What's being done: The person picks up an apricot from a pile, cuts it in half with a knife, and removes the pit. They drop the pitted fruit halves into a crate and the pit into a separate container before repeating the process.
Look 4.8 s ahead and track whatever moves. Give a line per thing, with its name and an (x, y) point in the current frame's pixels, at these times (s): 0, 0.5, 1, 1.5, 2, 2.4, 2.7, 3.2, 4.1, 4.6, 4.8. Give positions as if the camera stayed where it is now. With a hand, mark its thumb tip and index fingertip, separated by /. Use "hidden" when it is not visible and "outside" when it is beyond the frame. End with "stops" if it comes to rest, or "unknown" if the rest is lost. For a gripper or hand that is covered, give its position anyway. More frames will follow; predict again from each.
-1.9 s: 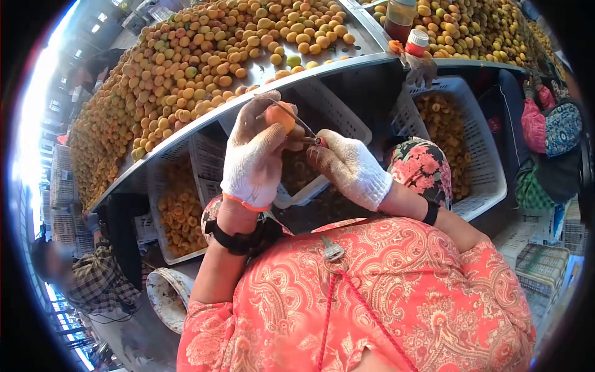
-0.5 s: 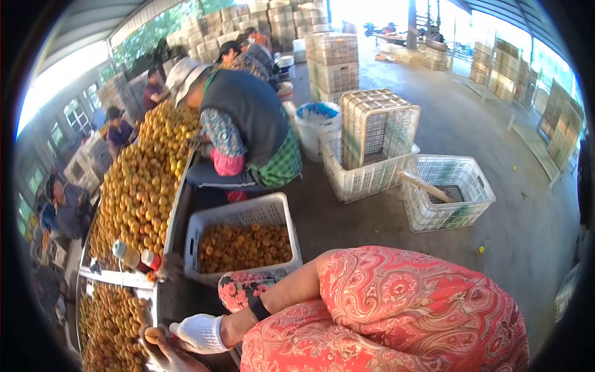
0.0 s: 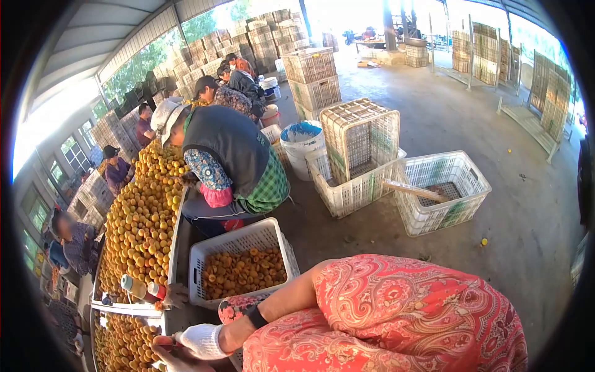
red-handled curved knife: (167, 340) (155, 314) (161, 315) (160, 318) (162, 343) (165, 357) outside (169, 357) outside (155, 357) (163, 361)
orange apricot: hidden hidden hidden hidden hidden hidden hidden (181, 368) outside stops
left hand: (155, 345)/(168, 338) (160, 341)/(165, 328) (176, 333)/(172, 321) (175, 335)/(171, 321) (171, 347)/(166, 332) (174, 367)/(174, 355) outside/(188, 368) outside outside outside outside
right hand: (181, 340)/(179, 339) (159, 324)/(167, 320) (164, 328)/(170, 320) (163, 328)/(170, 325) (164, 339)/(168, 337) (170, 365)/(173, 360) outside (168, 364)/(175, 368) outside (157, 369)/(160, 370) outside

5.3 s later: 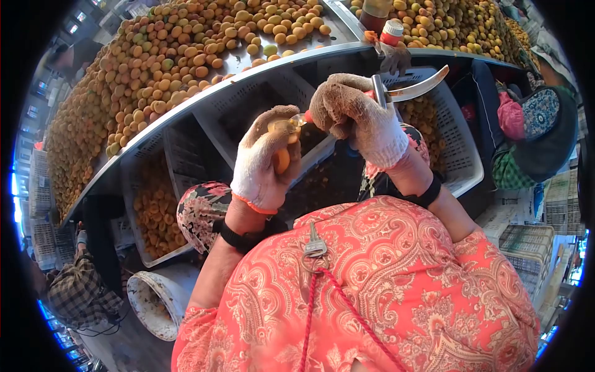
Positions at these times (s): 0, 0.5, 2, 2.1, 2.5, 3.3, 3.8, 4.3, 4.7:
red-handled curved knife: (381, 94) (359, 104) (327, 100) (326, 99) (328, 85) (294, 119) (292, 118) (291, 120) (292, 115)
orange apricot: (286, 139) (291, 121) hidden hidden hidden hidden hidden hidden hidden
yellow apricot: hidden hidden (260, 58) (259, 58) (249, 36) (258, 86) (259, 93) (267, 90) (276, 91)
left hand: (285, 129)/(290, 111) (294, 124)/(287, 104) (261, 59)/(264, 55) (263, 61)/(265, 58) (242, 39)/(249, 28) (264, 96)/(260, 69) (269, 105)/(258, 76) (262, 87)/(267, 77) (258, 84)/(282, 90)
right hand: (329, 85)/(325, 112) (332, 79)/(334, 101) (316, 106)/(314, 113) (317, 104)/(315, 112) (324, 91)/(321, 101) (293, 132)/(302, 137) (290, 134)/(297, 140) (286, 130)/(287, 128) (290, 127)/(292, 121)

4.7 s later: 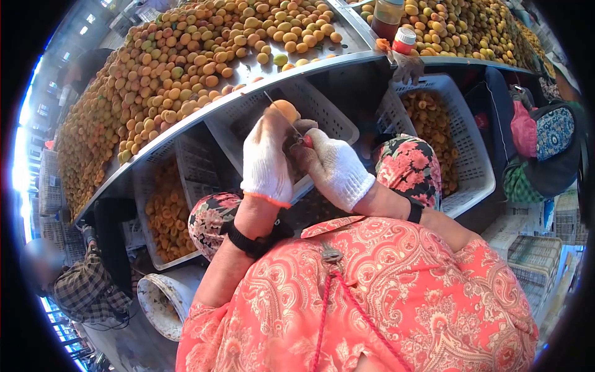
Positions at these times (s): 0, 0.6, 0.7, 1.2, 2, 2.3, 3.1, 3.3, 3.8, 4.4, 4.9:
red-handled curved knife: (301, 137) (307, 134) (307, 133) (304, 136) (322, 94) (303, 106) (305, 116) (306, 112) (299, 116) (294, 118) (319, 121)
yellow apricot: (284, 113) (295, 116) (296, 115) (290, 117) (306, 117) (304, 127) (299, 149) (300, 153) (298, 152) (198, 180) (152, 195)
left hand: (266, 107)/(291, 110) (281, 106)/(301, 112) (276, 105)/(300, 112) (267, 105)/(291, 111) (306, 125)/(309, 106) (290, 118)/(309, 114) (279, 116)/(308, 123) (285, 123)/(303, 132) (288, 121)/(303, 130) (283, 132)/(309, 144) (141, 173)/(137, 178)
right hand: (299, 150)/(302, 142) (306, 145)/(307, 138) (307, 144)/(306, 134) (303, 153)/(302, 143) (308, 106)/(315, 116) (297, 120)/(308, 118) (303, 130)/(307, 135) (301, 131)/(307, 130) (300, 134)/(300, 125) (296, 136)/(297, 128) (312, 136)/(315, 134)

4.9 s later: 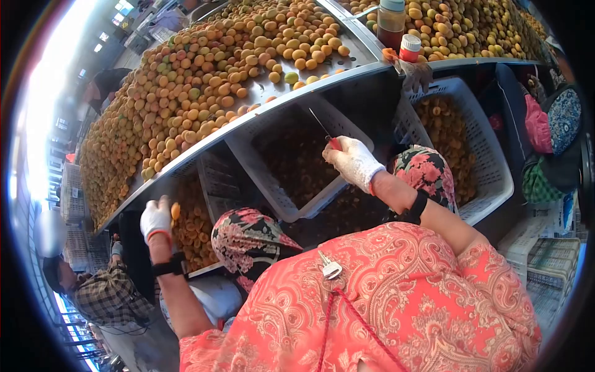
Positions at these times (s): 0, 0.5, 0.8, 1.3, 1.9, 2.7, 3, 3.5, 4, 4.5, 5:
red-handled curved knife: (330, 139) (339, 135) (349, 123) (316, 160) (310, 168) (306, 163) (301, 159) (298, 134) (299, 133) (296, 146) (300, 155)
yellow-orange apricot: hidden hidden (289, 72) (278, 141) (269, 151) (273, 155) (278, 148) (298, 162) (296, 171) (294, 181) (292, 190)
left hand: (164, 191)/(161, 196) (300, 80)/(302, 75) (292, 78)/(297, 70) (285, 151)/(279, 126) (286, 159)/(265, 139) (276, 155)/(267, 146) (261, 146)/(278, 146) (299, 168)/(295, 158) (288, 159)/(297, 143) (282, 163)/(289, 151) (282, 175)/(297, 170)
right hand: (324, 154)/(327, 151) (335, 146)/(337, 150) (343, 131)/(344, 137) (314, 173)/(323, 178) (307, 185)/(316, 191) (303, 181)/(307, 183) (300, 175)/(303, 173) (296, 143)/(297, 150) (293, 146)/(290, 140) (287, 161)/(289, 152) (297, 178)/(292, 167)

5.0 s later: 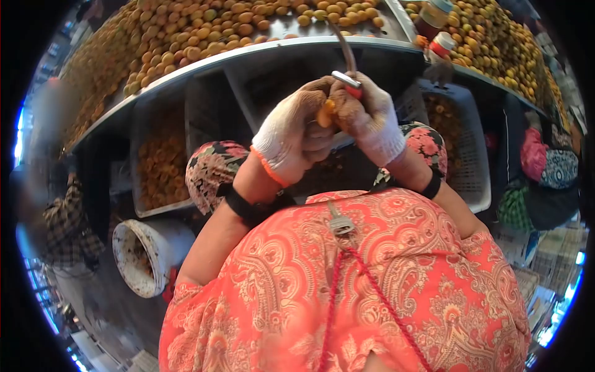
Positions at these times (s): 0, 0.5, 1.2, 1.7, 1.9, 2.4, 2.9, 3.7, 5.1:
red-handled curved knife: (349, 79) (365, 62) (344, 74) (319, 95) (317, 95) (320, 84) (341, 83) (368, 85) (342, 97)
yellow-orange apricot: (326, 113) (345, 100) (336, 107) hidden hidden hidden (141, 115) hidden hidden
large yellow apricot: hidden hidden hidden hidden hidden hidden hidden (339, 14) (311, 60)
left hand: (321, 93)/(340, 93) (301, 79)/(321, 78) (340, 112)/(335, 111) (314, 96)/(322, 108) (308, 100)/(319, 109) (316, 109)/(313, 113) (136, 101)/(128, 104) (330, 13)/(340, 11) (321, 78)/(310, 42)
right hand: (340, 100)/(331, 91) (350, 76)/(338, 80) (338, 86)/(334, 94) (323, 116)/(318, 102) (321, 114)/(324, 106) (315, 93)/(308, 103) (332, 94)/(332, 100) (364, 91)/(361, 100) (338, 118)/(347, 116)

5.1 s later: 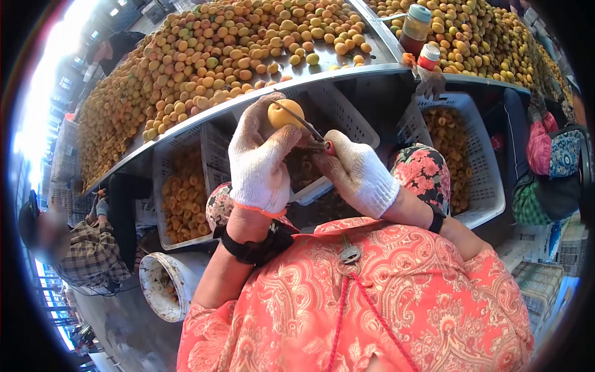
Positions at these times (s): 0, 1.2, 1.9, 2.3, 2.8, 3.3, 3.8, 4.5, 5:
red-handled curved knife: (321, 140) (327, 123) (349, 96) (333, 94) (339, 95) (333, 100) (326, 125) (324, 110) (326, 131)
large yellow apricot: (285, 115) (314, 103) hidden hidden hidden hidden hidden hidden hidden
left hand: (295, 130)/(285, 98) (306, 100)/(315, 102) (334, 128)/(326, 94) (318, 107)/(331, 98) (319, 111)/(336, 121) (315, 114)/(337, 119) (317, 125)/(341, 139) (314, 116)/(341, 122) (336, 131)/(348, 148)
right hand: (319, 159)/(328, 156) (325, 139)/(332, 130) (335, 106)/(338, 115) (328, 102)/(338, 113) (334, 102)/(344, 114) (327, 110)/(336, 116) (326, 131)/(336, 126) (324, 120)/(334, 119) (330, 137)/(336, 131)

